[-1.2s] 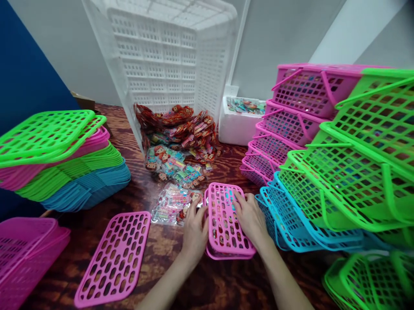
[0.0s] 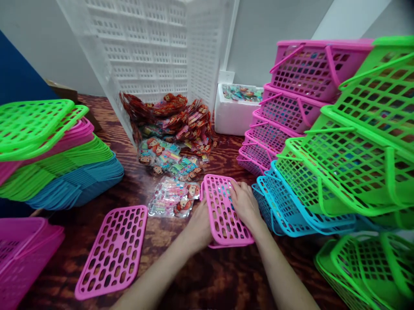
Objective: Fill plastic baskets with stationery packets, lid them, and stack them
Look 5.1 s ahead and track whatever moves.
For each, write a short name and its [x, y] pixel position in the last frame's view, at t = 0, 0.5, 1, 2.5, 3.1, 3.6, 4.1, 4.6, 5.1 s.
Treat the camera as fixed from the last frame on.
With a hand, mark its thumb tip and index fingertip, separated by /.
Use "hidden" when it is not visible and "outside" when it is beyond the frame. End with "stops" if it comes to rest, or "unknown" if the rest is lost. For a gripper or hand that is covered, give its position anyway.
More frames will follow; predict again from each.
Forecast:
pink slotted basket lid: [227, 209] [224, 211] [223, 214] [224, 214] [223, 214] [223, 214] stops
left hand: [227, 215]/[234, 199] [227, 225]/[237, 210] [196, 211]/[201, 213] [203, 189]/[204, 180] [202, 189]/[201, 179] [207, 222]/[202, 232] [213, 237]/[212, 242] [212, 241]/[211, 250] [206, 222]/[200, 233]
right hand: [231, 189]/[230, 181] [229, 190]/[229, 181] [228, 192]/[223, 180] [229, 177]/[230, 184] [229, 176]/[229, 183] [238, 209]/[234, 203] [242, 229]/[243, 234] [246, 235]/[246, 243] [251, 213]/[245, 211]

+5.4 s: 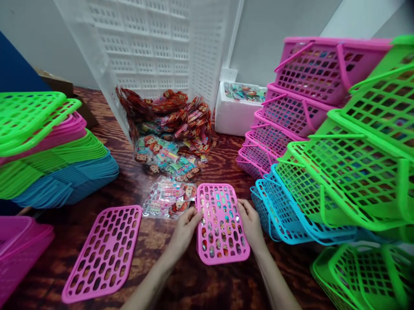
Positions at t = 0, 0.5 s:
left hand: [204, 211]/[196, 221] [199, 186]/[196, 190]
right hand: [237, 201]/[232, 201] [232, 184]/[229, 185]

